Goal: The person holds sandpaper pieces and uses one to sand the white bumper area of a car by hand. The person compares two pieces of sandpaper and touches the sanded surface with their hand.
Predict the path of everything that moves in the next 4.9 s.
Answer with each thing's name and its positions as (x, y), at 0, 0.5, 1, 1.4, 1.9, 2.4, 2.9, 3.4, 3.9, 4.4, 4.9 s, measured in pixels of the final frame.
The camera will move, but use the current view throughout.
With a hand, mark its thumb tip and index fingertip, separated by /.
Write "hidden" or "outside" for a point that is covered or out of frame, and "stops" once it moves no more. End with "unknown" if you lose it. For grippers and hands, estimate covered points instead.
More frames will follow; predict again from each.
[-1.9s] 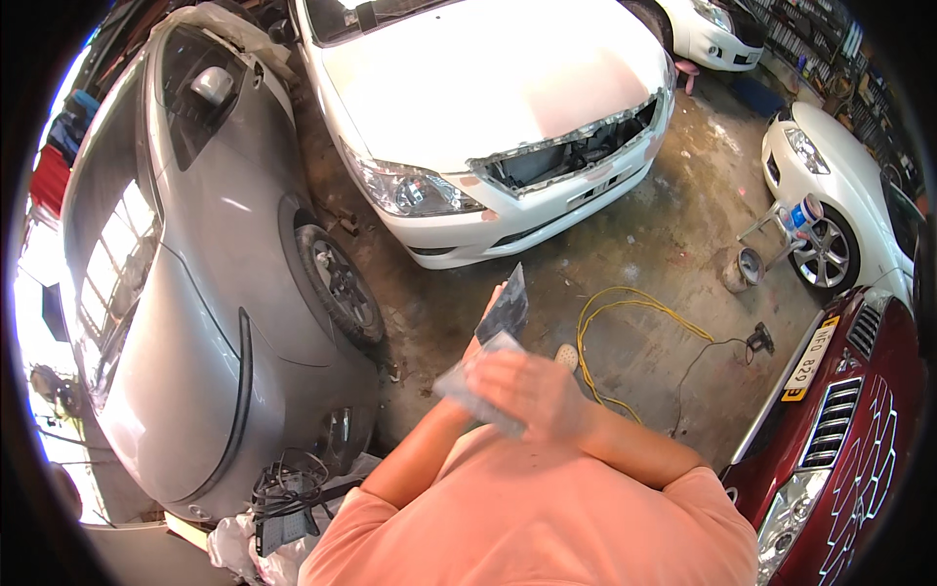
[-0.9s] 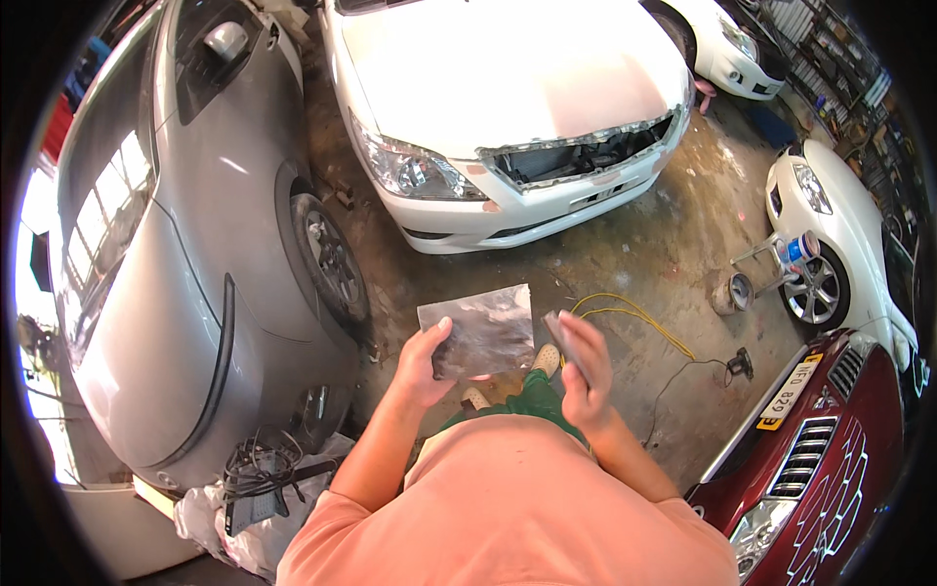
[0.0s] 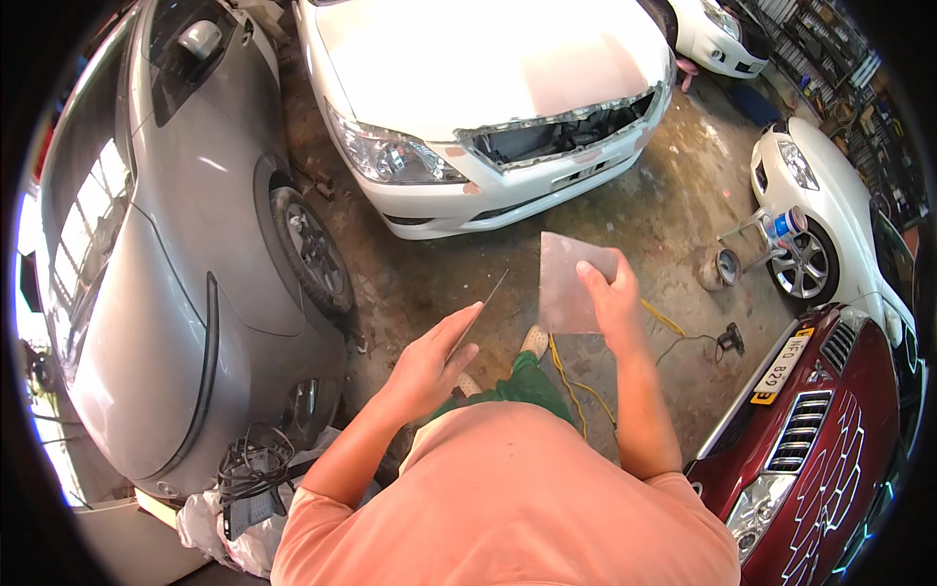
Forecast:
dark mottled sandpaper sheet: (480, 311) (502, 325) (468, 313) (458, 322) (445, 274) (576, 220) (635, 222) (650, 208) (627, 170) (658, 175) (587, 120)
light grey sandpaper sheet: (575, 284) (531, 308) (560, 326) (500, 333) (613, 311) (600, 262) (658, 229) (673, 225) (668, 216) (662, 207) (598, 164)
left hand: (469, 352)/(477, 311) (501, 339)/(503, 318) (452, 328)/(465, 308) (445, 337)/(457, 320) (426, 298)/(428, 280) (570, 247)/(561, 230) (784, 155)/(769, 169) (789, 223)/(780, 216) (819, 164)/(817, 157) (552, 268)/(559, 257) (595, 199)/(579, 190)
right hand: (580, 268)/(583, 254) (539, 282)/(543, 272) (568, 324)/(567, 298) (509, 334)/(501, 325) (617, 301)/(622, 296) (616, 247)/(601, 243) (671, 247)/(666, 241) (669, 232)/(659, 228) (668, 212)/(655, 207) (683, 213)/(675, 207) (628, 161)/(615, 155)

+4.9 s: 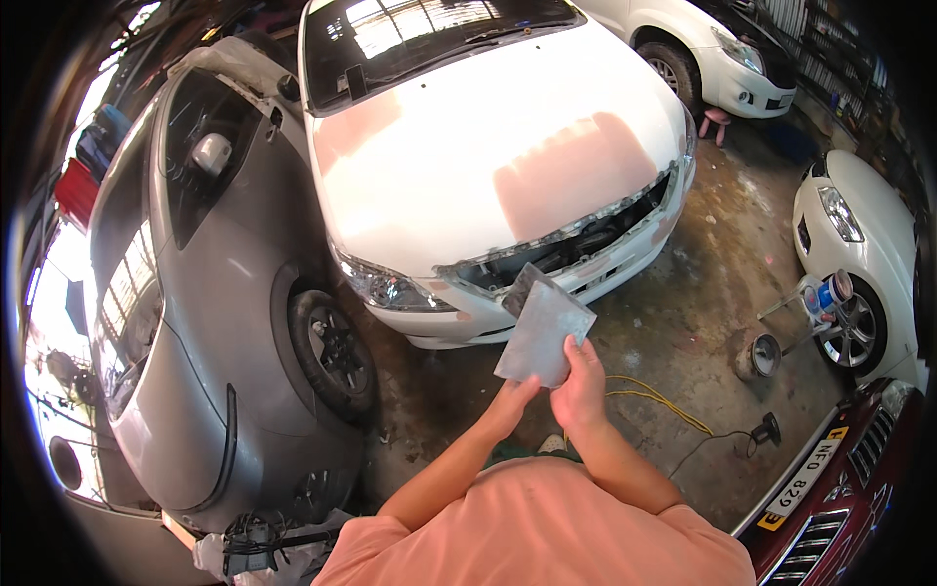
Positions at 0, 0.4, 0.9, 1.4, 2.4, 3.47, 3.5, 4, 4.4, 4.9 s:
dark mottled sandpaper sheet: (526, 289) (550, 360) (502, 424) (509, 411) (554, 372) (562, 424) (570, 412) (570, 365) (572, 375) (559, 453)
light grey sandpaper sheet: (545, 335) (506, 368) (522, 368) (522, 363) (530, 377) (505, 392) (510, 396) (522, 375) (558, 339) (520, 459)
left hand: (536, 378)/(535, 353) (513, 395)/(506, 346) (526, 402)/(525, 349) (527, 405)/(521, 353) (528, 390)/(523, 354) (481, 384)/(499, 376) (485, 387)/(502, 379) (524, 385)/(521, 372) (541, 405)/(549, 394) (503, 447)/(505, 452)
right hand: (573, 338)/(561, 327) (563, 383)/(566, 355) (519, 423)/(509, 402) (523, 408)/(514, 388) (556, 386)/(544, 367) (570, 416)/(565, 387) (571, 411)/(565, 383) (574, 344)/(586, 319) (596, 358)/(581, 340) (563, 437)/(559, 433)

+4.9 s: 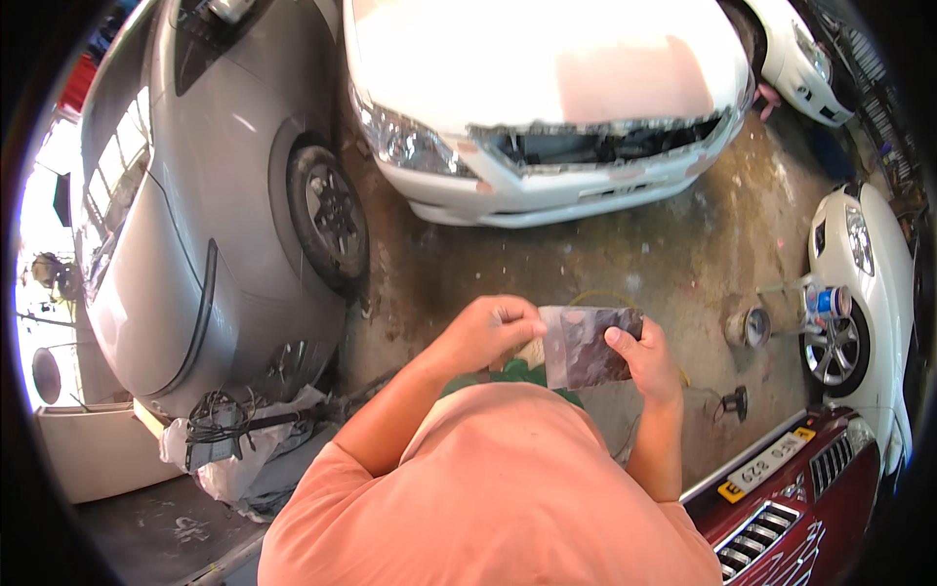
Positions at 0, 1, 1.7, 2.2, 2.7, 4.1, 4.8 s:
dark mottled sandpaper sheet: (599, 346) (498, 413) (485, 393) (511, 399) (506, 382) (603, 374) (758, 327)
light grey sandpaper sheet: (553, 346) (467, 402) (459, 395) (486, 402) (482, 392) (601, 338) (766, 302)
left hand: (538, 327)/(538, 334) (435, 402)/(445, 380) (457, 393)/(457, 401) (460, 351)/(462, 361) (437, 341)/(470, 356) (511, 383)/(519, 354) (702, 338)/(701, 335)
right hand: (610, 328)/(600, 323) (510, 404)/(513, 388) (488, 379)/(486, 377) (513, 387)/(511, 387) (504, 369)/(503, 369) (621, 378)/(622, 366) (769, 342)/(766, 331)

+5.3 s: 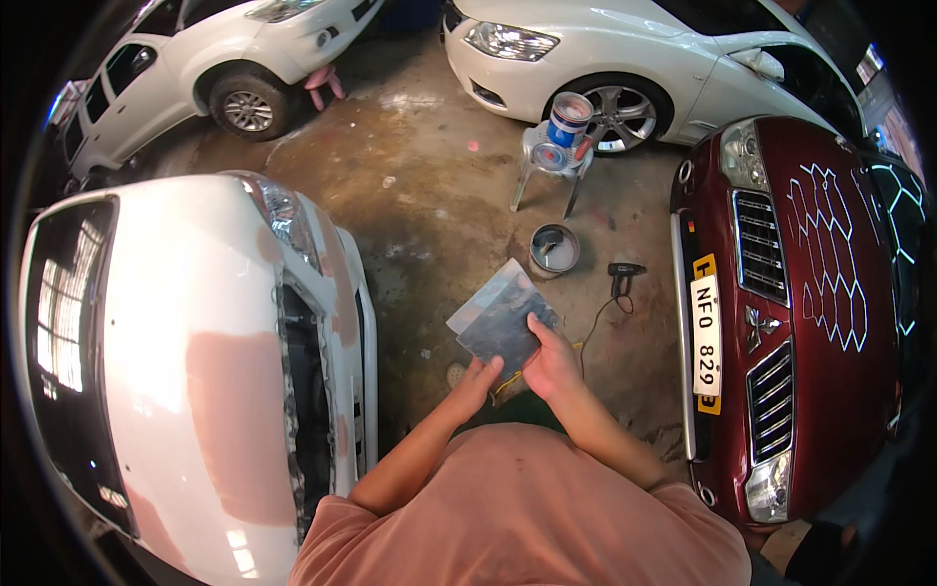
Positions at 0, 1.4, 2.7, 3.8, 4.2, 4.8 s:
dark mottled sandpaper sheet: (508, 321) (517, 396) (477, 449) (525, 426) (519, 411) (539, 423)
light grey sandpaper sheet: (480, 300) (497, 394) hidden hidden hidden hidden
small dark sanding block: hidden (556, 253) (586, 235) (521, 226) (486, 208) (459, 185)
left hand: (498, 358)/(495, 342) (529, 388)/(517, 410) (473, 456)/(478, 449) (532, 420)/(528, 435) (525, 403)/(520, 418) (542, 417)/(540, 429)
right hand: (532, 316)/(521, 305) (549, 262)/(551, 258) (592, 232)/(595, 233) (519, 219)/(527, 217) (484, 197)/(482, 204) (460, 180)/(448, 184)

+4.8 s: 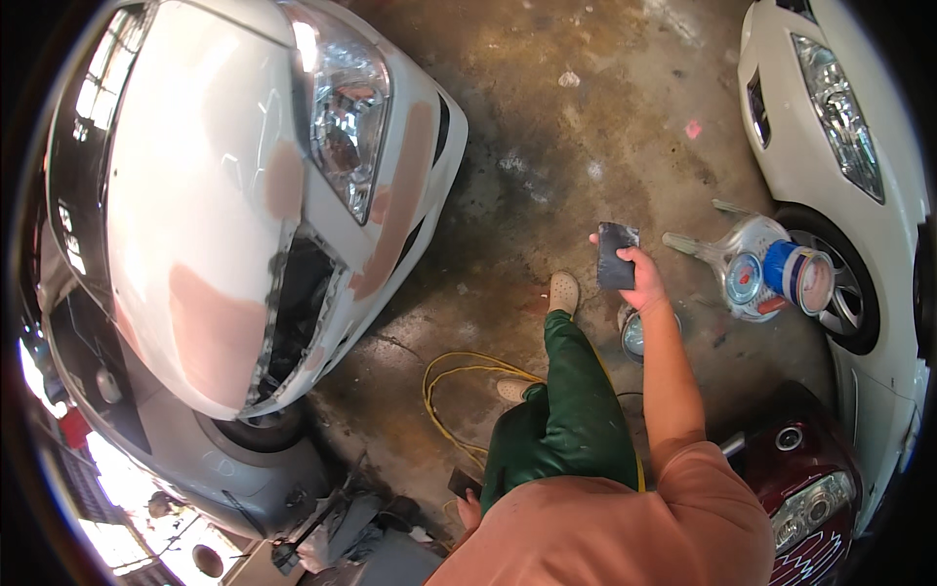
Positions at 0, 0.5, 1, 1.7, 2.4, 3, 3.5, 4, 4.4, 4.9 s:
dark mottled sandpaper sheet: (464, 485) (458, 503) (446, 508) (425, 509) (344, 490) (367, 484) (344, 481) (354, 474) (347, 474) (344, 475)
small dark sanding block: (616, 255) (622, 332) (557, 345) (415, 369) (330, 424) (197, 398) (185, 392) (192, 397) (187, 393) (202, 402)
left hand: (468, 488)/(462, 485) (455, 505)/(456, 498) (441, 510)/(452, 506) (416, 510)/(431, 505) (340, 492)/(349, 486) (361, 484)/(367, 478) (339, 483)/(349, 478) (348, 476)/(356, 470) (343, 477)/(351, 471) (339, 477)/(346, 471)
right hand: (622, 254)/(606, 232) (617, 330)/(610, 323) (548, 354)/(569, 335) (413, 377)/(424, 373) (329, 431)/(332, 418) (200, 398)/(194, 398) (185, 392)/(182, 390) (191, 397)/(190, 397) (189, 394)/(186, 393) (200, 401)/(200, 400)

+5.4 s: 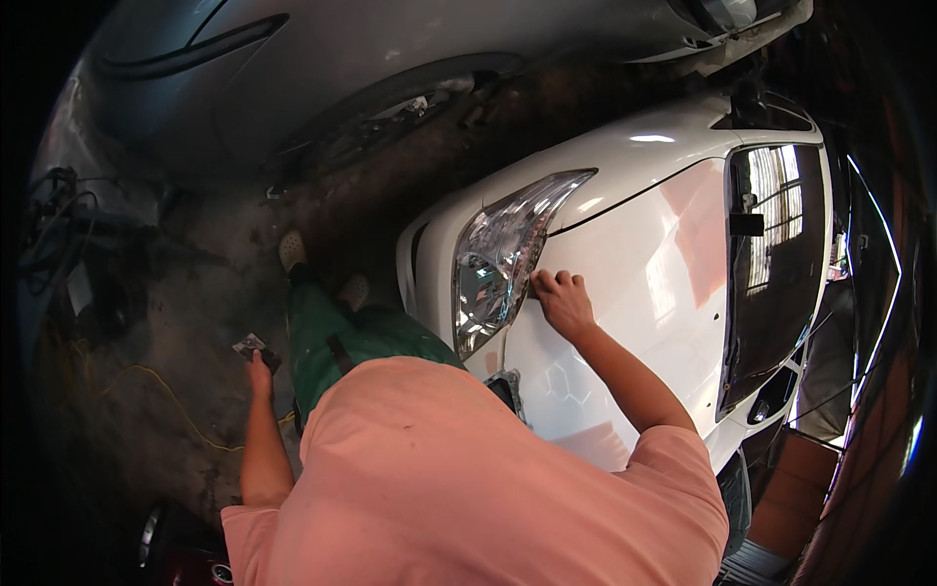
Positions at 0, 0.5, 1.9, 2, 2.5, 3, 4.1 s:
small dark sanding block: (536, 286) (553, 257) (576, 240) (569, 244) (574, 238) (589, 228) (570, 234)
right hand: (546, 296)/(536, 275) (561, 269)/(556, 245) (577, 252)/(581, 229) (574, 257)/(575, 232) (578, 252)/(581, 226) (593, 238)/(590, 219) (569, 248)/(566, 234)

